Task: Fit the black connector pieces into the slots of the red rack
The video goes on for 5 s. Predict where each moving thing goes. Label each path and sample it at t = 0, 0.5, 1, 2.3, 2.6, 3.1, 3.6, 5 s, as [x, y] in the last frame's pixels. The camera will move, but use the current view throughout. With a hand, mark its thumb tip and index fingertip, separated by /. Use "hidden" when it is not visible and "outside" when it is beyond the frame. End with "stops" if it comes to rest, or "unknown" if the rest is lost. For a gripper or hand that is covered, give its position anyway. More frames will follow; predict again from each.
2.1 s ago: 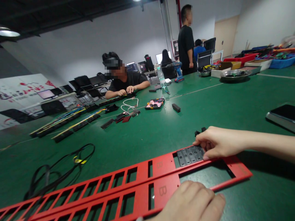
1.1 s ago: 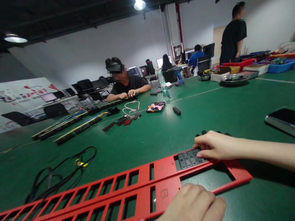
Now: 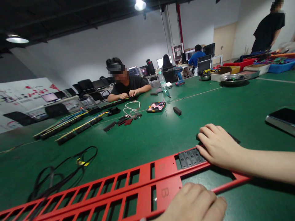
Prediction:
black connector piece: [199, 137] [198, 138] [192, 139] [193, 156] [195, 160] [190, 183] [189, 189] [189, 188]
left hand: [224, 219]/[223, 205] outside/[222, 204] outside/[222, 206] [193, 200]/[180, 175] [194, 200]/[180, 174] [193, 199]/[179, 177] stops
right hand: [198, 146]/[201, 142] [198, 145]/[202, 143] [203, 146]/[195, 145] [203, 169]/[199, 165] [204, 178]/[198, 165] [200, 206]/[187, 178] [200, 213]/[189, 183] [200, 212]/[187, 183]

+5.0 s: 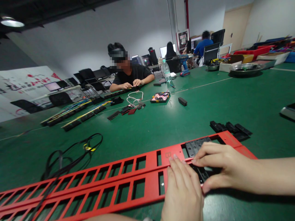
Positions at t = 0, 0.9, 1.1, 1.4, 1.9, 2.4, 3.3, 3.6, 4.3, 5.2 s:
black connector piece: [201, 174] [201, 175] [202, 175] [201, 174] [197, 166] [197, 166] [197, 168] [199, 170] [199, 172] [199, 172]
black connector piece: [215, 126] [215, 126] [215, 126] [215, 126] [215, 126] [215, 126] [215, 126] [215, 126] [211, 130] [210, 134]
right hand: [209, 196]/[195, 169] [207, 193]/[199, 177] [206, 193]/[199, 177] [206, 195]/[197, 173] [210, 198]/[211, 193] [215, 197]/[213, 196] [215, 194]/[211, 194] [217, 186]/[203, 182] [204, 149]/[202, 132] [211, 145]/[201, 137]

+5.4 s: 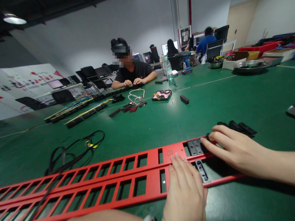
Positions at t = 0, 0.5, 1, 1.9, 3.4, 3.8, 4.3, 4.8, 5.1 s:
black connector piece: [209, 136] [208, 145] [206, 149] [207, 162] [210, 170] [210, 170] [210, 169] stops
left hand: [204, 183]/[188, 162] [203, 185]/[193, 158] [202, 183]/[199, 159] stops
right hand: [215, 149]/[205, 145] [218, 153]/[207, 153] [213, 157]/[205, 153] [218, 162]/[200, 159] [219, 187]/[198, 163] [218, 188]/[198, 164] [214, 186]/[201, 166] [214, 184]/[203, 163] [213, 184]/[204, 162]

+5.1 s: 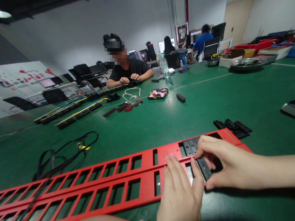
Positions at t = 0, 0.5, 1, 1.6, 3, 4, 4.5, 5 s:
black connector piece: [204, 169] [204, 169] [203, 175] [204, 175] [200, 165] stops
black connector piece: [219, 125] [219, 125] [219, 125] [219, 125] [217, 124] [214, 125] [200, 127] [195, 143]
left hand: [198, 185]/[192, 161] [198, 187]/[193, 162] [196, 187]/[193, 161] [196, 186]/[193, 161] [196, 189]/[208, 166] stops
right hand: [208, 187]/[200, 164] [207, 189]/[201, 166] [205, 198]/[194, 171] [211, 193]/[197, 176] [202, 143]/[210, 136] [203, 143]/[209, 135] [207, 146]/[198, 140] [214, 153]/[196, 147]

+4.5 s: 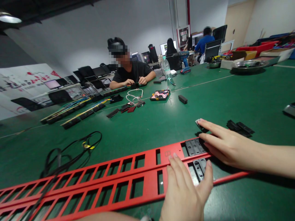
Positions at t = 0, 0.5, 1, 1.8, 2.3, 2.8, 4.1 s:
black connector piece: [202, 127] [197, 142] [199, 148] [205, 146] [212, 163] [214, 166] [213, 168]
left hand: [199, 187]/[210, 164] [198, 187]/[209, 164] [200, 188]/[209, 164] [197, 185]/[206, 164] [198, 185]/[204, 164] [199, 185]/[204, 163] [197, 184]/[205, 162]
right hand: [210, 146]/[201, 140] [216, 152]/[199, 146] [213, 157]/[200, 156] [209, 158]/[204, 141] [221, 179]/[212, 157] [224, 187]/[213, 159] [220, 189]/[210, 169]

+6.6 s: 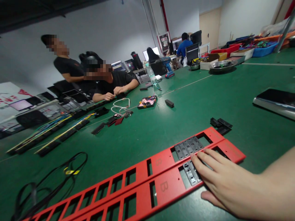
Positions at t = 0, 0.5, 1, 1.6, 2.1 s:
right hand: [201, 198]/[194, 169] [200, 196]/[193, 170] [198, 191]/[191, 178] [199, 200]/[196, 175] [216, 180]/[207, 168]

